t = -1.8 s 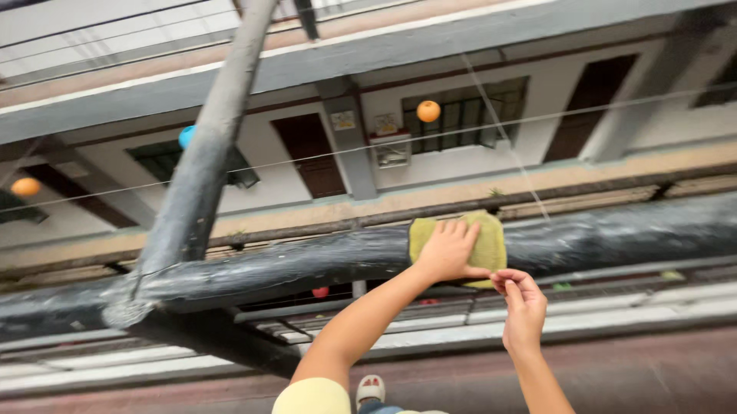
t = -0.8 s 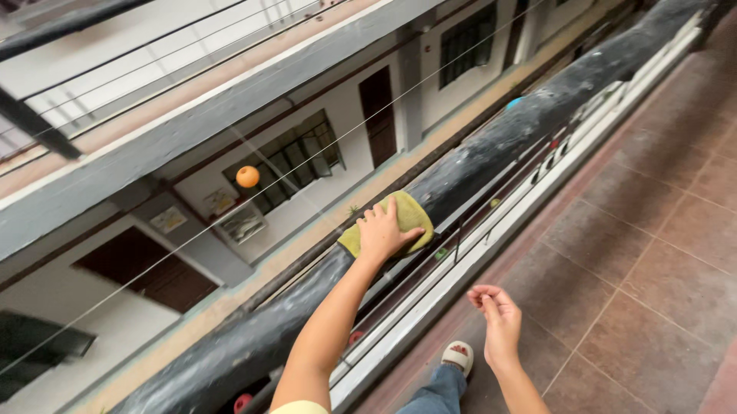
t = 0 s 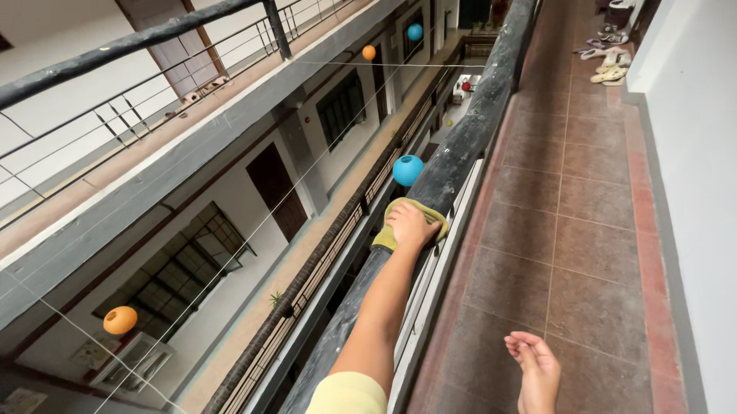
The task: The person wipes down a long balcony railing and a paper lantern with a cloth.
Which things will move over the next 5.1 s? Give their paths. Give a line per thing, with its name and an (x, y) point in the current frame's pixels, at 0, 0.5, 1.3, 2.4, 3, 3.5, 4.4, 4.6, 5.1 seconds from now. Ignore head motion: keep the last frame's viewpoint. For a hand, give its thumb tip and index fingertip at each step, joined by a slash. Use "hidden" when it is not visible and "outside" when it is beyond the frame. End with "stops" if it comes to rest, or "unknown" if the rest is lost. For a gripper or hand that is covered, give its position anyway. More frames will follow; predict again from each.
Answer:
yellow-green and gray cloth: (411, 224) (371, 273) (358, 259) (412, 168) (366, 232) (394, 130) (378, 246) (301, 231) (298, 212)
left hand: (440, 225)/(398, 203) (396, 284)/(390, 246) (370, 240)/(354, 247) (422, 170)/(425, 149) (369, 222)/(362, 222) (404, 146)/(403, 135) (364, 231)/(369, 235) (292, 233)/(295, 246) (310, 209)/(308, 211)
right hand: (519, 343)/(512, 335) (495, 283)/(486, 281) (476, 255)/(468, 253) (480, 181)/(474, 181) (448, 155)/(442, 157) (448, 162)/(443, 160) (452, 160)/(447, 159) (456, 159)/(450, 159) (458, 157)/(454, 158)

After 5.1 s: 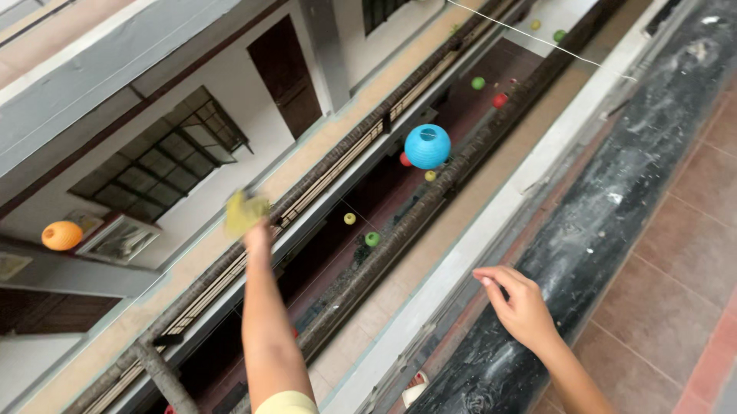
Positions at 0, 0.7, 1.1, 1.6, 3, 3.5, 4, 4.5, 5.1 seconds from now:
yellow-green and gray cloth: (246, 214) (413, 219) (428, 217) (409, 131) (332, 217) (427, 228) (427, 244) (427, 212) (446, 215)
left hand: (265, 212)/(263, 213) (407, 216)/(405, 208) (439, 192)/(439, 180) (364, 131)/(343, 114) (329, 172)/(322, 167) (471, 274)/(485, 263) (415, 241)/(406, 226) (373, 211)/(369, 218) (357, 221)/(341, 221)
right hand: (487, 279)/(480, 272) (506, 268)/(494, 260) (455, 226)/(449, 204) (435, 103)/(435, 92) (457, 163)/(445, 165) (461, 190)/(451, 185) (441, 207)/(435, 192) (468, 168)/(459, 157) (454, 203)/(446, 186)

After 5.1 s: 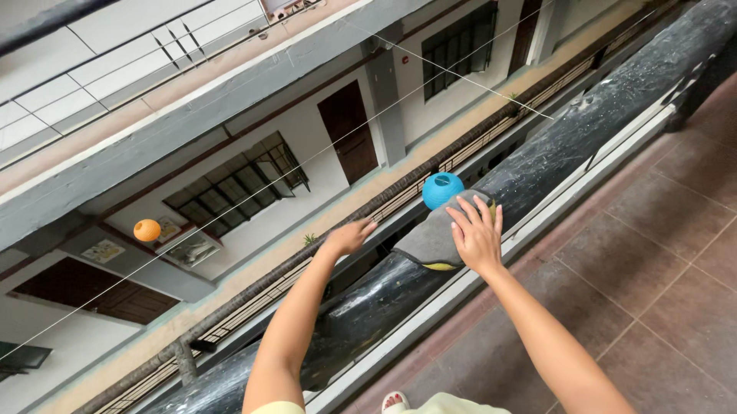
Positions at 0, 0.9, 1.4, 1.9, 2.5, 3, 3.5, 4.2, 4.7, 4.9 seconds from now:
yellow-green and gray cloth: (446, 233) (474, 199) (518, 151) (491, 183) (460, 188) (497, 142) (564, 120) (538, 149) (460, 196) (451, 192)
left hand: (374, 233)/(362, 234) (491, 226)/(474, 173) (534, 175)/(514, 129) (487, 210)/(490, 160) (465, 213)/(484, 181) (516, 158)/(494, 118) (580, 148)/(562, 98) (547, 181)/(550, 130) (478, 197)/(445, 188) (470, 177)/(457, 189)
right hand: (454, 224)/(449, 208) (507, 246)/(505, 232) (539, 252)/(531, 244) (539, 218)/(530, 213) (544, 195)/(534, 191) (614, 205)/(604, 199) (619, 178)/(609, 173) (583, 138)/(580, 127) (516, 124)/(508, 120) (507, 106)/(500, 102)

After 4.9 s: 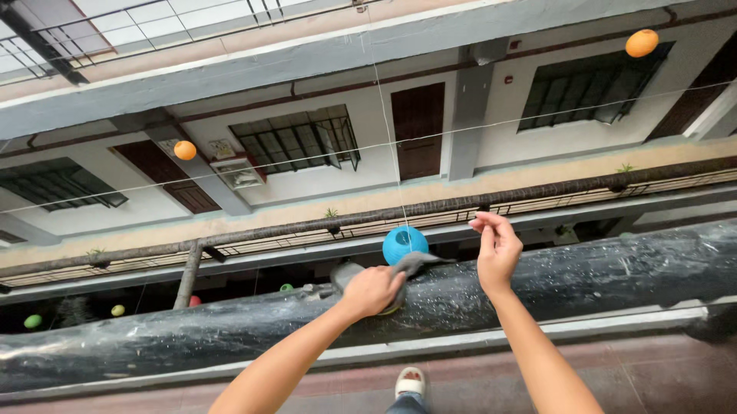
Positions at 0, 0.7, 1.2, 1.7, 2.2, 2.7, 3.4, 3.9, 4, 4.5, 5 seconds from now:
yellow-green and gray cloth: (380, 279) (366, 208) (381, 137) (388, 231) (380, 203) (381, 232) (342, 178) (330, 143) (330, 145) (359, 152) (324, 98)
blue paper lantern: (405, 247) (405, 247) (405, 247) (405, 247) (405, 247) (405, 247) (405, 247) (352, 200) (350, 177) (338, 204) (358, 235)
left hand: (405, 277)/(393, 278) (363, 181)/(362, 194) (386, 161)/(389, 144) (379, 227)/(379, 223) (382, 187)/(389, 191) (377, 207)/(379, 216) (327, 151)/(335, 161) (320, 116)/(332, 125) (321, 117)/(332, 124) (358, 124)/(362, 131) (317, 95)/(316, 89)
right hand: (486, 225)/(478, 216) (472, 203)/(463, 197) (478, 274)/(462, 262) (478, 284)/(461, 268) (493, 302)/(479, 286) (472, 273)/(459, 260) (419, 211)/(409, 208) (330, 191)/(337, 187) (324, 191)/(333, 182) (325, 204)/(335, 201) (374, 199)/(375, 206)

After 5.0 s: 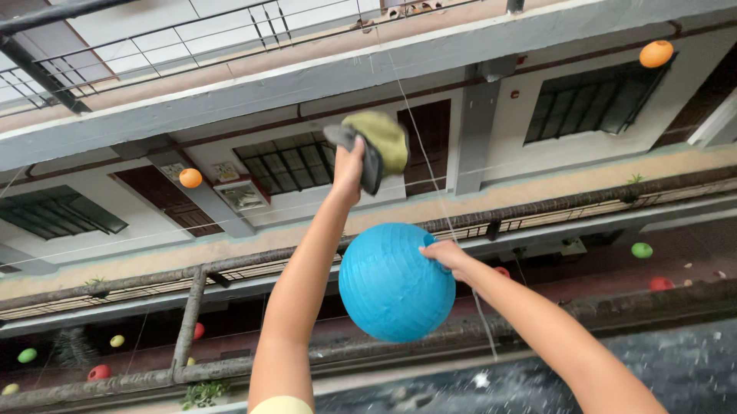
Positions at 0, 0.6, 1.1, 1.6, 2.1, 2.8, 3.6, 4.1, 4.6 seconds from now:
yellow-green and gray cloth: (371, 146) (371, 176) (400, 183) (314, 199) (300, 204) (351, 185) (335, 188) (331, 209) (302, 208)
blue paper lantern: (396, 282) (377, 312) (376, 319) (376, 270) (362, 193) (370, 184) (360, 177) (364, 182) (372, 187)
left hand: (364, 145)/(361, 136) (377, 181)/(368, 163) (393, 186)/(394, 174) (302, 191)/(305, 190) (326, 196)/(312, 187) (362, 209)/(360, 201) (355, 226)/(355, 215) (356, 226)/(354, 214) (293, 201)/(308, 193)
right hand: (420, 249)/(420, 255) (407, 284)/(410, 294) (414, 306)/(414, 316) (398, 271)/(397, 280) (363, 216)/(365, 227) (373, 214)/(369, 214) (361, 199)/(363, 207) (381, 180)/(378, 188) (417, 166)/(407, 178)

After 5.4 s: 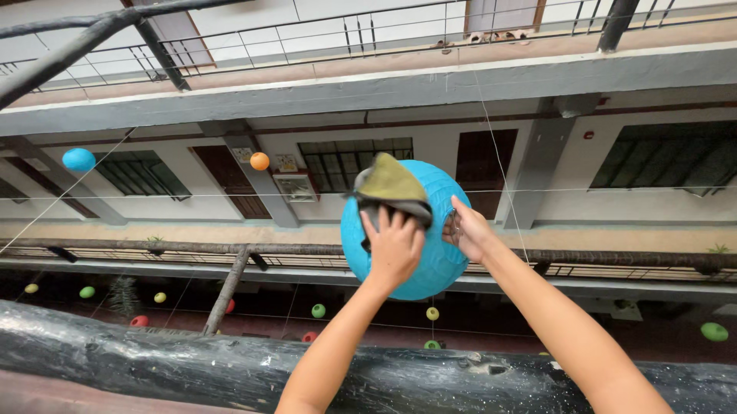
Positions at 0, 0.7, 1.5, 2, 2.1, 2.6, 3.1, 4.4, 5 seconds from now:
yellow-green and gray cloth: (391, 193) (392, 205) (377, 214) (338, 225) (332, 222) (372, 198) (403, 195) (363, 206) (386, 217)
blue paper lantern: (407, 230) (431, 222) (423, 215) (415, 221) (410, 223) (438, 206) (444, 217) (421, 191) (447, 184)
left hand: (419, 231)/(418, 218) (413, 239)/(409, 231) (393, 246)/(393, 231) (336, 223)/(357, 218) (329, 216)/(350, 210) (379, 211)/(386, 204) (419, 226)/(417, 218) (397, 228)/(395, 211) (409, 232)/(416, 222)
right hand: (453, 198)/(439, 209) (456, 204)/(436, 212) (472, 197)/(449, 202) (478, 193)/(454, 192) (459, 202)/(445, 201) (472, 199)/(455, 199) (473, 197)/(451, 190) (530, 196)/(525, 193) (444, 203)/(433, 209)

